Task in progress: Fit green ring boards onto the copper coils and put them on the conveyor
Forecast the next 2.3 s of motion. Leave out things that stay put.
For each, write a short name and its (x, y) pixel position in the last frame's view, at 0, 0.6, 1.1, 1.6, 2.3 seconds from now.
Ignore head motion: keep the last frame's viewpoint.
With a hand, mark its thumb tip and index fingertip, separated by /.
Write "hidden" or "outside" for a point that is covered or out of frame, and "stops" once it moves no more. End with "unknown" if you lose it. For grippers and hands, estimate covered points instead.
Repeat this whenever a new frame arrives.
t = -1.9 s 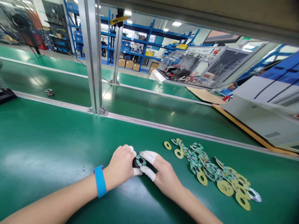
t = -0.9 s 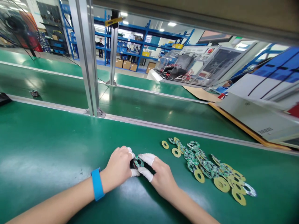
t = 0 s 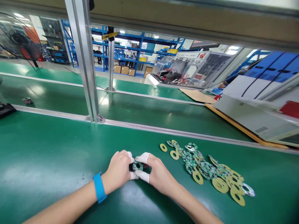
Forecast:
copper coil in black housing: (132, 167) (132, 167) (141, 169) (140, 169) (136, 171)
left hand: (142, 174)/(132, 168) (140, 177)/(133, 167) (133, 172)/(137, 174) (133, 174)/(138, 174) (143, 178)/(140, 171)
right hand: (138, 171)/(134, 166) (141, 174)/(135, 158) (141, 172)/(135, 162) (145, 168)/(139, 157) (143, 163)/(143, 168)

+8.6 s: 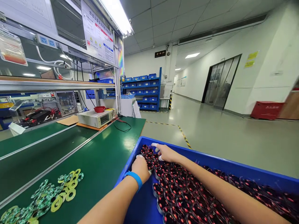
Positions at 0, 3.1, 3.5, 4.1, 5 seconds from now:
bunch of copper coils: (150, 159) (151, 137) (85, 162) outside hidden
left hand: (149, 173)/(144, 161) (151, 153)/(145, 143) (70, 207)/(66, 176) unknown

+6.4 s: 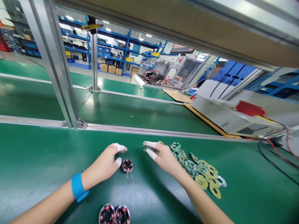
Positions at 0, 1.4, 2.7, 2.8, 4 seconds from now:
green ring board with yellow back: (146, 148) (130, 164) hidden hidden (141, 160)
left hand: (119, 160)/(127, 151) (134, 172)/(123, 165) (126, 160)/(126, 164) (126, 160)/(126, 165) (128, 168)/(128, 152)
right hand: (147, 151)/(141, 146) (131, 170)/(128, 159) (132, 162)/(131, 164) (132, 162)/(131, 164) (144, 166)/(140, 153)

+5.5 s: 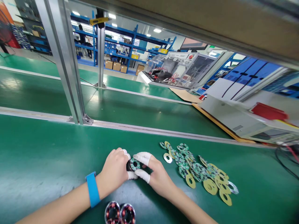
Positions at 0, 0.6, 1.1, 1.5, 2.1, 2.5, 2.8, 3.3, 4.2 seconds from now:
left hand: (139, 171)/(128, 166) (137, 171)/(128, 166) (136, 175)/(128, 165) (134, 176)/(128, 165) (133, 174)/(126, 165) (133, 171)/(126, 165) stops

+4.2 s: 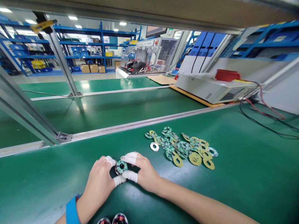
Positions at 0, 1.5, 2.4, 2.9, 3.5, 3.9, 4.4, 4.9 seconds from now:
copper coil in black housing: (117, 170) (115, 171) (115, 172) (116, 173) (121, 171) stops
green ring board with yellow back: (121, 167) (121, 167) (121, 168) (122, 169) (122, 168) (130, 148) (128, 158) hidden
left hand: (122, 173)/(116, 170) (123, 174)/(116, 170) (121, 172)/(115, 171) (124, 175)/(115, 172) (122, 173)/(116, 172) (127, 182)/(118, 171) (127, 181)/(118, 172) (121, 167)/(119, 164)
right hand: (121, 176)/(119, 162) (120, 174)/(118, 161) (120, 177)/(119, 163) (120, 178)/(120, 162) (118, 179)/(120, 163) (130, 152)/(127, 148) (128, 164)/(125, 155) (128, 160)/(128, 162)

